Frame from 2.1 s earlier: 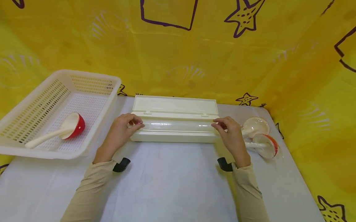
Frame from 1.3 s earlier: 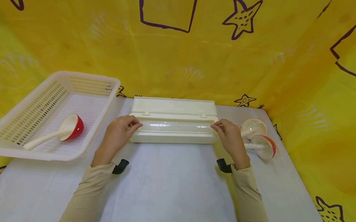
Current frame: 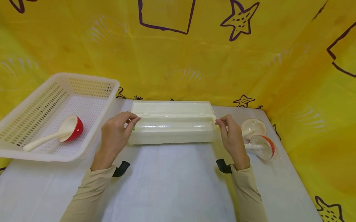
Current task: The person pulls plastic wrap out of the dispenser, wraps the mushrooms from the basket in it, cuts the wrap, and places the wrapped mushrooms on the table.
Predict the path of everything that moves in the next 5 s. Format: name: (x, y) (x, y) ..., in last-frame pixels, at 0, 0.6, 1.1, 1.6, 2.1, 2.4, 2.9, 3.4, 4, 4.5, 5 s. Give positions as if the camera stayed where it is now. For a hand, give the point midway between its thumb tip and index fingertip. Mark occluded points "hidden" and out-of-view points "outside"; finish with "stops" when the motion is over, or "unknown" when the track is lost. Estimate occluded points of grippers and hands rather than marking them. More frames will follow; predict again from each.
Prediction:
clear plastic wrap sheet: (177, 122) (177, 120) (176, 117) (176, 113) (176, 110) (176, 106) (178, 100) (178, 95) (179, 92) (179, 88) (180, 85)
left hand: (135, 119) (135, 117) (134, 108) (135, 99) (134, 92) (133, 87) (130, 75) (126, 65) (125, 58) (124, 52) (125, 46)
right hand: (217, 122) (216, 116) (214, 106) (215, 99) (218, 92) (222, 87) (228, 76) (233, 66) (236, 61) (238, 56) (241, 52)

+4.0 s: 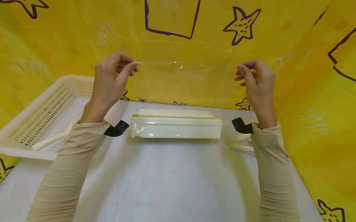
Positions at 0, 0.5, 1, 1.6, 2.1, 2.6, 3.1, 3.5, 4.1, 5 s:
cream plastic wrap dispenser: (177, 125) (177, 125) (176, 127) (176, 126) (176, 126) (177, 131) stops
clear plastic wrap sheet: (182, 94) (183, 90) (184, 87) (184, 85) (184, 94) (184, 114) (184, 139) (184, 160) (184, 178) (182, 189)
left hand: (132, 62) (131, 56) (132, 50) (131, 45) (127, 59) (122, 90) (115, 139) (110, 179) (113, 217) outside
right hand: (238, 65) (241, 60) (243, 56) (245, 56) (251, 70) (261, 98) (267, 134) (269, 166) (262, 193) (236, 213)

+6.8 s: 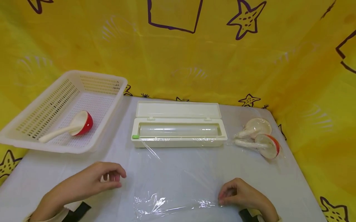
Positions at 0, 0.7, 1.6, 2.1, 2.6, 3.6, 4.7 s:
red-capped toy mushroom: (75, 126) (75, 126) (75, 126) (77, 127) (77, 125) (103, 120) (170, 154)
left hand: (119, 185) (88, 144) (57, 127) (59, 131) (57, 127) (82, 124) (155, 156)

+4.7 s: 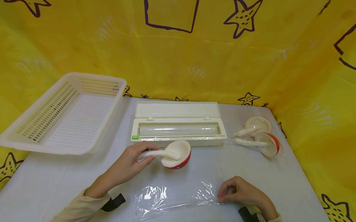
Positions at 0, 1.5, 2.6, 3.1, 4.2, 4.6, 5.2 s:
clear plastic wrap sheet: (178, 179) (179, 177) (180, 176) (181, 172) (182, 160) (181, 159) (182, 155)
red-capped toy mushroom: (169, 154) (184, 170) (184, 170) (184, 170) (185, 162) (185, 162) (184, 156)
left hand: (154, 156) (167, 172) (138, 211) (142, 194) (149, 158) (155, 157) (148, 157)
right hand: (220, 203) (220, 203) (219, 202) (222, 199) (215, 152) (204, 146) (217, 142)

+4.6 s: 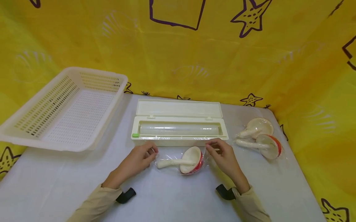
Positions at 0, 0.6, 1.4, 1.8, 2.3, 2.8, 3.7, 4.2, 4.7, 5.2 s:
clear plastic wrap sheet: (181, 159) (182, 155) (181, 157) (181, 158) (180, 158) (180, 160) (180, 152) (179, 146) (181, 136) (181, 122)
red-capped toy mushroom: (185, 162) (185, 156) (186, 158) (185, 159) (184, 158) (185, 162) (186, 152) (186, 146) (189, 135) (190, 120)
left hand: (155, 156) (148, 156) (151, 155) (157, 163) (158, 166) (158, 167) (160, 159) (162, 154) (163, 140) (163, 125)
right hand: (205, 147) (219, 143) (215, 143) (200, 156) (193, 165) (192, 162) (191, 154) (191, 148) (192, 138) (195, 122)

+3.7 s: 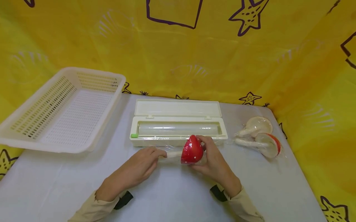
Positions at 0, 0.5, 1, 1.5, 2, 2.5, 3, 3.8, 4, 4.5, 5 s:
clear plastic wrap sheet: (179, 152) (178, 146) (180, 136) (180, 122) (179, 117) (179, 112) (178, 109) (179, 106) (179, 103) (179, 103) (179, 113)
red-capped toy mushroom: (185, 152) (185, 145) (188, 135) (189, 120) (188, 116) (188, 107) (187, 102) (188, 94) (190, 90) (191, 93) (191, 107)
left hand: (159, 159) (161, 154) (161, 141) (162, 125) (161, 122) (160, 113) (160, 107) (160, 99) (160, 95) (158, 95) (159, 110)
right hand: (190, 154) (190, 148) (191, 137) (193, 122) (192, 116) (192, 108) (193, 101) (193, 94) (195, 90) (195, 94) (195, 108)

